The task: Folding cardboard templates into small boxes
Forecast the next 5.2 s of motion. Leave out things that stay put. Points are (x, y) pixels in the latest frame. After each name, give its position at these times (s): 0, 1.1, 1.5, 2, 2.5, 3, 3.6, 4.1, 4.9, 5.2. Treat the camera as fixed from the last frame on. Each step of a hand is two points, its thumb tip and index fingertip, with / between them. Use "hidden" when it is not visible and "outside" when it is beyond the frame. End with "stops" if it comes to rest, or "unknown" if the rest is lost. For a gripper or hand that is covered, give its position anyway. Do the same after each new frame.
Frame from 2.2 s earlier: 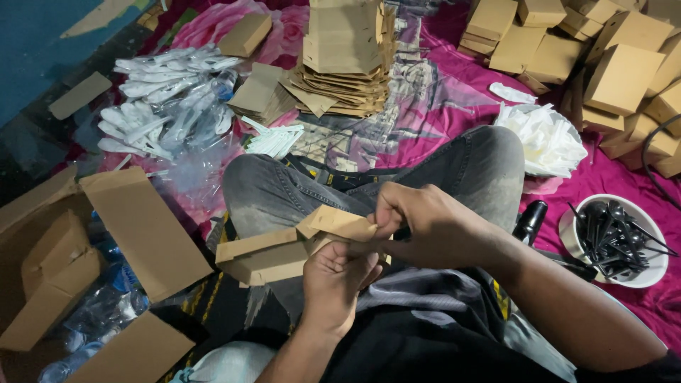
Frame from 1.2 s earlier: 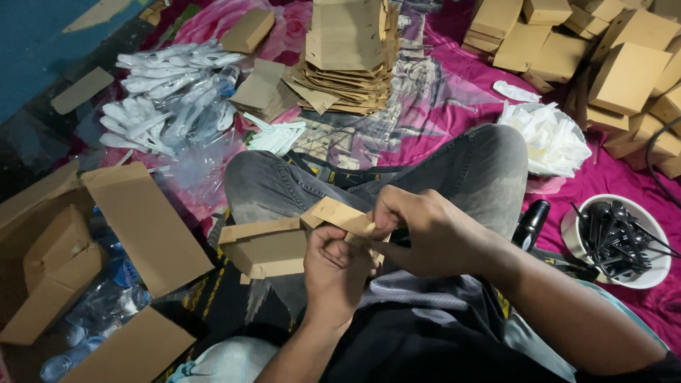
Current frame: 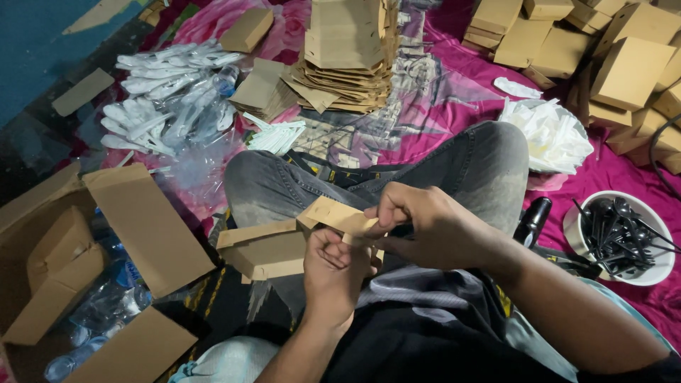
brown cardboard clamshell box: (300, 239) (299, 241) (299, 239) (320, 206) (327, 196) (322, 228) (322, 228) (318, 231) (331, 223) (331, 226)
left hand: (366, 249)/(339, 242) (374, 246)/(344, 243) (362, 247)/(340, 241) (369, 231)/(366, 216) (387, 234)/(391, 231) (383, 226)/(379, 228) (369, 218)/(366, 208) (357, 221)/(347, 214) (371, 216)/(366, 210) (380, 217)/(376, 207)
right hand: (368, 247)/(389, 227) (379, 248)/(395, 230) (377, 252)/(384, 239) (392, 259)/(380, 247) (381, 211)/(397, 185) (375, 220)/(388, 201) (378, 219)/(386, 204) (383, 218)/(382, 210) (383, 217)/(391, 217) (387, 221)/(392, 220)

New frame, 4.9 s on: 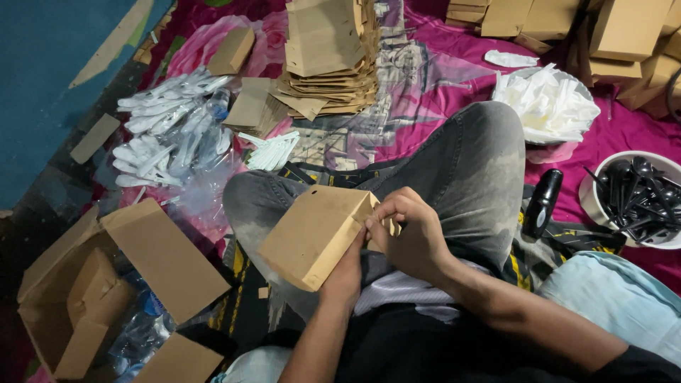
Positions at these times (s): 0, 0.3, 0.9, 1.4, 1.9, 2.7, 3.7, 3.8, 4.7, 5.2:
brown cardboard clamshell box: (321, 235) (323, 238) (318, 246) (320, 242) (318, 255) (332, 235) (394, 200) (384, 208) (353, 74) (383, 133)
left hand: (360, 222)/(355, 217) (371, 222)/(368, 211) (381, 220)/(358, 206) (356, 238)/(342, 219) (333, 278)/(325, 257) (365, 234)/(359, 215) (368, 250)/(367, 243) (353, 246)/(351, 248) (334, 113)/(337, 112) (296, 121)/(297, 119)
right hand: (370, 222)/(377, 222) (374, 226)/(378, 225) (375, 220)/(382, 221) (377, 219)/(385, 219) (371, 229)/(368, 224) (372, 241)/(373, 209) (485, 170)/(443, 139) (447, 197)/(424, 166) (394, 64)/(401, 55) (395, 100)/(415, 91)

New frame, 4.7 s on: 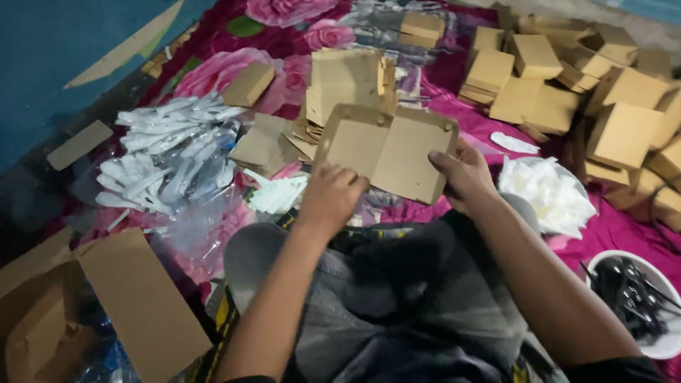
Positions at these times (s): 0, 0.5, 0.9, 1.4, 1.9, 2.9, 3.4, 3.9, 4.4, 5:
brown cardboard clamshell box: (385, 152) (390, 195) (382, 184) (391, 190) (391, 190) (391, 190) (391, 190) (391, 190) (371, 189) (361, 203)
glossy paper liner sheet: (261, 140) (261, 140) (261, 140) (260, 136) (361, 141) (350, 151) (367, 144) (360, 191) (351, 183) (355, 187)
left hand: (360, 187)/(363, 185) (310, 176)/(310, 173) (251, 168)/(258, 155) (247, 162)/(253, 161) (327, 140)/(338, 144) (313, 142)/(311, 151) (345, 159)/(356, 158) (371, 225)/(371, 228) (340, 207)/(345, 206) (337, 193)/(338, 194)
right hand: (428, 151)/(434, 143) (408, 168)/(426, 161) (397, 148)/(404, 133) (402, 143)/(407, 130) (417, 111)/(393, 130) (413, 119)/(383, 138) (406, 128)/(398, 126) (379, 165)/(380, 158) (394, 192)/(385, 197) (399, 224)/(408, 225)

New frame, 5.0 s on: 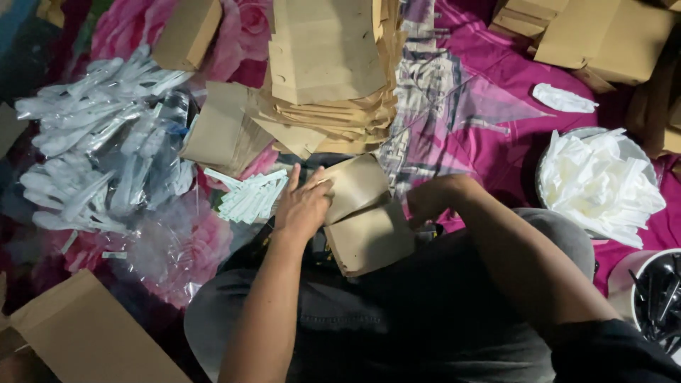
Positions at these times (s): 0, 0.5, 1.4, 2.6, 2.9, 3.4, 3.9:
left hand: (329, 201)/(332, 199) (321, 203)/(304, 185) (323, 194)/(316, 194) (323, 163)/(326, 174) (318, 163)/(327, 185) (273, 138)/(282, 143) (254, 178)/(277, 155)
right hand: (410, 228)/(421, 224) (375, 180)/(392, 172) (385, 180)/(391, 180) (337, 150)/(347, 165) (358, 157)/(363, 168) (412, 147)/(403, 131) (468, 79)/(459, 77)

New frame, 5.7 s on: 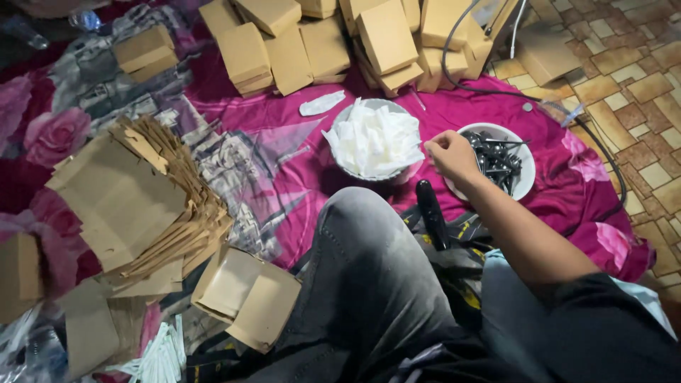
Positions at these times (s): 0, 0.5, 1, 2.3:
folded white tissue: hidden (411, 162) (470, 264) (432, 259)
right hand: (424, 146)/(429, 145) (431, 154)/(439, 156) (520, 256)/(475, 242) (440, 287)/(411, 232)

